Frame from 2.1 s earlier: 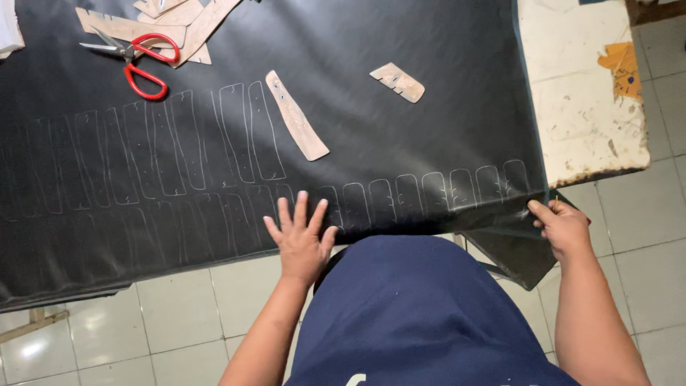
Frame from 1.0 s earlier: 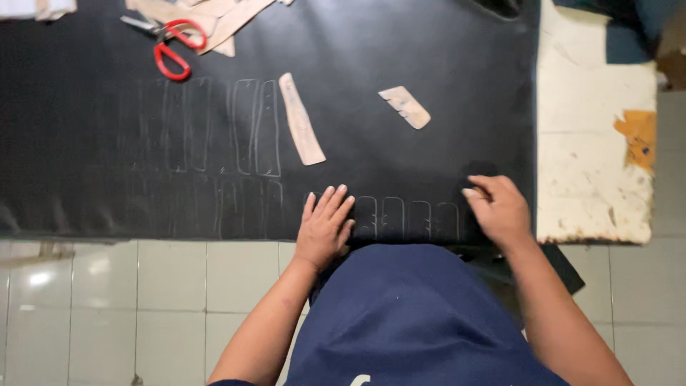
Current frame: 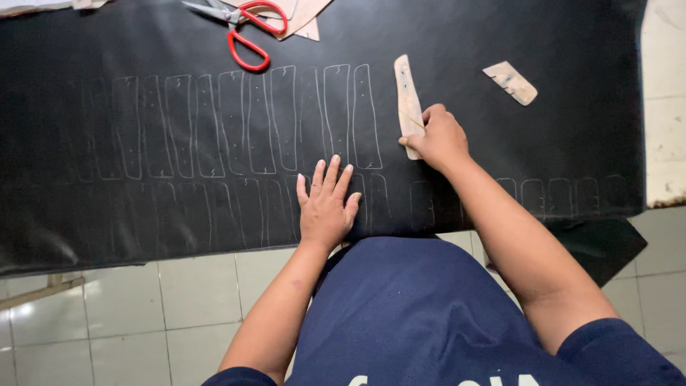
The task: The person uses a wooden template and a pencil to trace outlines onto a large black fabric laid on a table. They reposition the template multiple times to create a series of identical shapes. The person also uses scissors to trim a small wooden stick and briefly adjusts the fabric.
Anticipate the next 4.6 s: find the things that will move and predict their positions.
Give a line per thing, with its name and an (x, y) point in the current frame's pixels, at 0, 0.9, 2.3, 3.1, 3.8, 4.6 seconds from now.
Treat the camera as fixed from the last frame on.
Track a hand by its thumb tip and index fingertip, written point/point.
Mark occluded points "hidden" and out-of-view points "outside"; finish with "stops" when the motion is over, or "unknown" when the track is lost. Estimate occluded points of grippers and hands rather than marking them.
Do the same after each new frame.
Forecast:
long tapered tan template: (409, 107) (402, 126) (409, 125) (409, 125) (394, 125) (395, 121)
thin yellow pencil: (417, 122) (430, 120) (551, 201) (546, 185) (422, 149) (539, 99)
left hand: (357, 196)/(348, 166) (363, 191)/(354, 163) (371, 191)/(361, 163) (373, 186)/(368, 162) (396, 169)/(387, 132) (402, 162)/(394, 126)
right hand: (401, 139)/(426, 116) (429, 126)/(428, 97) (543, 201)/(557, 184) (537, 186)/(541, 174) (416, 165)/(413, 133) (520, 100)/(546, 79)

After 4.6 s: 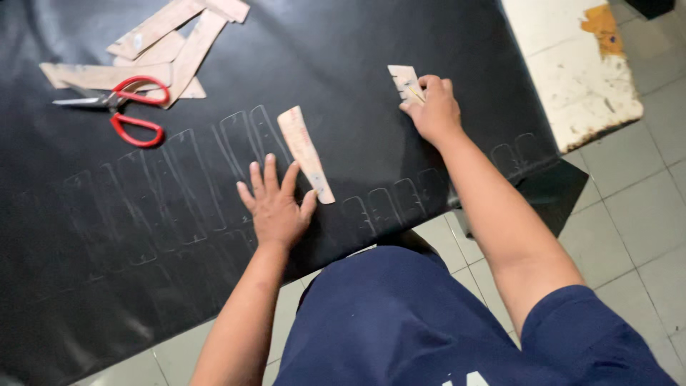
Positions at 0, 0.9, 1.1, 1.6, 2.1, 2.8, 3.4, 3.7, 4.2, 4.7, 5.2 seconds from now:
short notched tan template: (408, 87) (545, 86) (509, 100) (508, 107) (510, 108) (509, 108) (508, 107) (510, 106) (496, 108) (502, 110) (511, 106)
thin yellow pencil: (418, 96) (560, 98) (591, 98) (566, 106) (567, 110) (565, 111) (564, 111) (567, 110) (560, 83) (547, 79) (555, 64)
left hand: (315, 193)/(295, 163) (540, 150)/(547, 121) (539, 128)/(538, 103) (541, 118)/(543, 87) (541, 119)/(539, 89) (540, 119)/(536, 88) (539, 118)/(543, 94) (542, 117)/(546, 94) (537, 137)/(523, 112) (543, 130)/(525, 105) (540, 126)/(544, 108)
right hand: (402, 102)/(418, 76) (583, 87)/(585, 80) (578, 100)/(575, 89) (564, 115)/(555, 99) (563, 119)/(557, 102) (561, 120)/(556, 101) (560, 120)/(556, 102) (563, 120)/(558, 100) (559, 87)/(552, 89) (544, 84)/(539, 83) (550, 68)/(544, 68)

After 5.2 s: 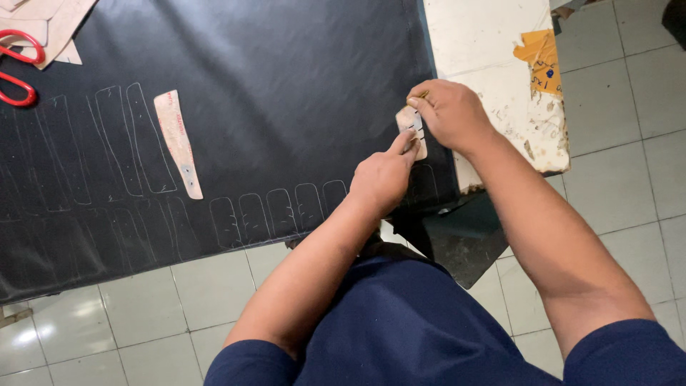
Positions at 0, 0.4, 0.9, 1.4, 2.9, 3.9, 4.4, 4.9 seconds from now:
short notched tan template: (412, 131) (412, 130) (413, 130) (413, 129) (414, 130) (414, 129) (404, 130) (384, 139)
thin yellow pencil: (422, 96) (428, 90) (430, 105) (439, 109) (434, 159) (428, 127) (443, 133) (413, 152)
left hand: (403, 163)/(418, 143) (400, 165)/(415, 143) (400, 154)/(414, 143) (402, 152)/(405, 135) (392, 150)/(405, 144) (405, 156)/(402, 146) (391, 149)/(390, 128) (377, 161)/(370, 128)
right hand: (413, 100)/(412, 98) (423, 92)/(423, 91) (428, 104)/(428, 102) (432, 110)/(432, 106) (427, 163)/(427, 159) (425, 126)/(425, 123) (436, 136)/(425, 136) (412, 162)/(399, 143)

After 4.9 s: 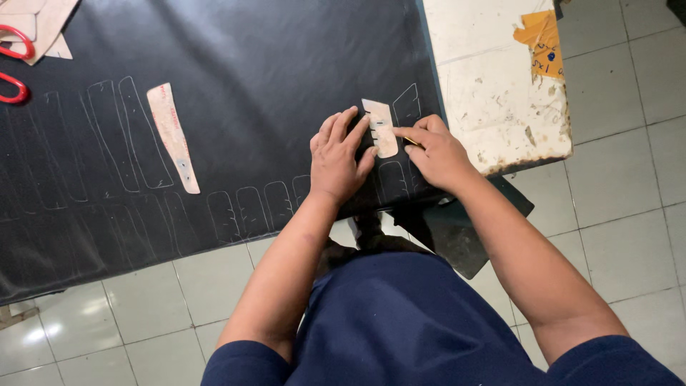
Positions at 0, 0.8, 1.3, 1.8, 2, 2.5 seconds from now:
thin yellow pencil: (411, 140) (409, 142) (410, 144) (391, 130) (382, 122) (375, 129)
left hand: (374, 150)/(366, 116) (375, 153)/(367, 120) (375, 152)/(366, 119) (393, 161)/(387, 144) (391, 177)/(383, 146) (393, 177)/(381, 144)
right hand: (409, 150)/(396, 131) (409, 154)/(395, 132) (406, 158)/(394, 132) (401, 130)/(399, 125) (381, 126)/(381, 125) (368, 135)/(370, 132)

